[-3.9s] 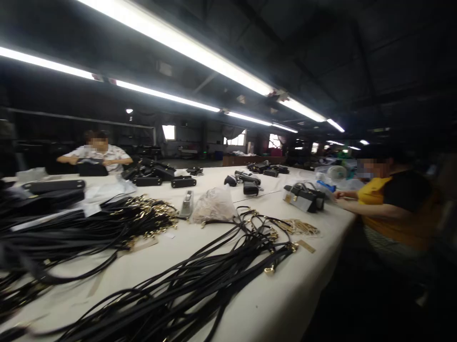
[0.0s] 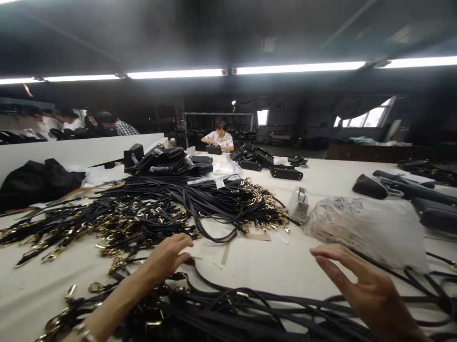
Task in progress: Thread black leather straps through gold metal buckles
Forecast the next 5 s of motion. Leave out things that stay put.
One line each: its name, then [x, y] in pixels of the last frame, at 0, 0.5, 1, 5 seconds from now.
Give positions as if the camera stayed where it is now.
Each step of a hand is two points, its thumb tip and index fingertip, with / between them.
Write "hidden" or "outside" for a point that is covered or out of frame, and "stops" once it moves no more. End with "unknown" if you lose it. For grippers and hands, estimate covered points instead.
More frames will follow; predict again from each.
long black leather strap: [213, 238] [230, 237] [229, 236] hidden
left hand: [187, 253]/[195, 249] [218, 243]/[223, 246] [219, 238]/[221, 242] unknown

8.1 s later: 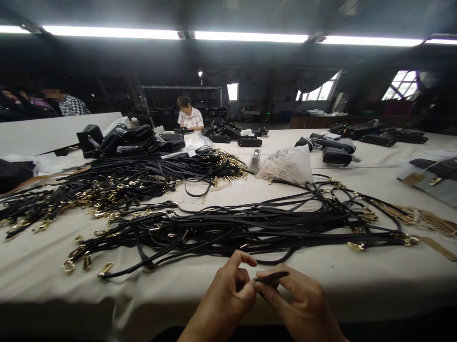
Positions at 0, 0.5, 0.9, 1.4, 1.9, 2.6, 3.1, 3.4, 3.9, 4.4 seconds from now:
long black leather strap: [271, 277] [223, 271] [206, 261] [232, 278] [227, 284] [218, 284] [224, 284] [221, 308] [213, 294] [208, 291]
short black strap with gold buckle: [254, 281] [247, 290] [229, 276] [222, 278] [224, 281] [220, 284] [232, 278] [239, 291] [224, 293] [216, 291]
left hand: [255, 287]/[255, 269] [251, 291]/[244, 277] [242, 284]/[240, 272] [228, 291]/[229, 276] [225, 302]/[223, 280] [224, 295]/[221, 287] [213, 303]/[205, 302] [202, 325]/[200, 326] [195, 297]/[189, 304] [214, 304]/[212, 300]
right hand: [259, 288]/[256, 282] [245, 266]/[231, 270] [222, 246]/[207, 250] [237, 271]/[250, 291] [233, 277]/[243, 290] [227, 287]/[239, 291] [224, 311]/[222, 280] [238, 254]/[223, 262] [227, 287]/[229, 299] [210, 282]/[229, 298]

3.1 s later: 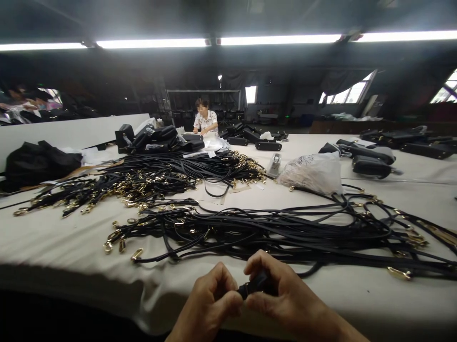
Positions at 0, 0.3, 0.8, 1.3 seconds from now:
long black leather strap: [250, 287] [250, 309] [239, 294] [233, 291]
short black strap with gold buckle: [258, 282] [269, 297] [251, 296] [241, 293]
left hand: [239, 304]/[231, 301] [234, 322]/[226, 324] [224, 294]/[216, 299] [239, 304]/[237, 301]
right hand: [251, 314]/[248, 282] [270, 258]/[249, 264] [253, 290]/[254, 303] [238, 281]/[254, 302]

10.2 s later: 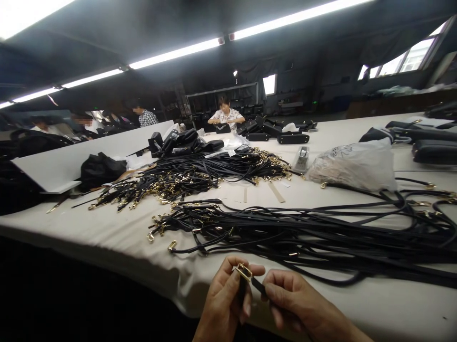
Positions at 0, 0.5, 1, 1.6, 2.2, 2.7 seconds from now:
long black leather strap: [259, 287] [258, 288] [274, 284] [307, 272] [314, 267] [321, 277]
short black strap with gold buckle: [243, 275] [247, 277] [271, 296] [297, 313] [292, 301] [295, 295]
left hand: [241, 268]/[244, 267] [242, 271]/[250, 263] [274, 295]/[265, 285] [291, 292]/[302, 317] [300, 298]/[292, 309] [301, 290]/[296, 294]
right hand: [262, 284]/[266, 300] [261, 285]/[267, 302] [252, 296]/[252, 258] [312, 226]/[300, 222] [306, 262]/[297, 264] [303, 277]/[294, 281]

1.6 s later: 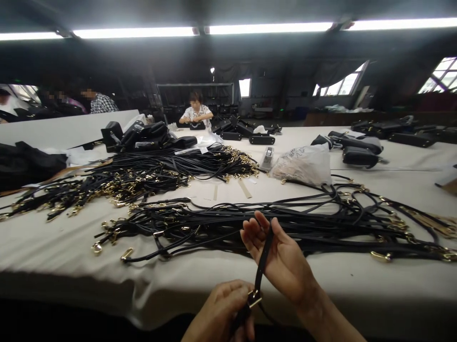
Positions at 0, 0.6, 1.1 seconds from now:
long black leather strap: [264, 260] [269, 255] [274, 263]
short black strap with gold buckle: [253, 300] [250, 290] [252, 284]
left hand: [249, 282]/[258, 303] [257, 285]/[250, 297] [257, 278]/[254, 282]
right hand: [270, 219]/[259, 216] [262, 252]/[256, 255] [259, 266]/[252, 271]

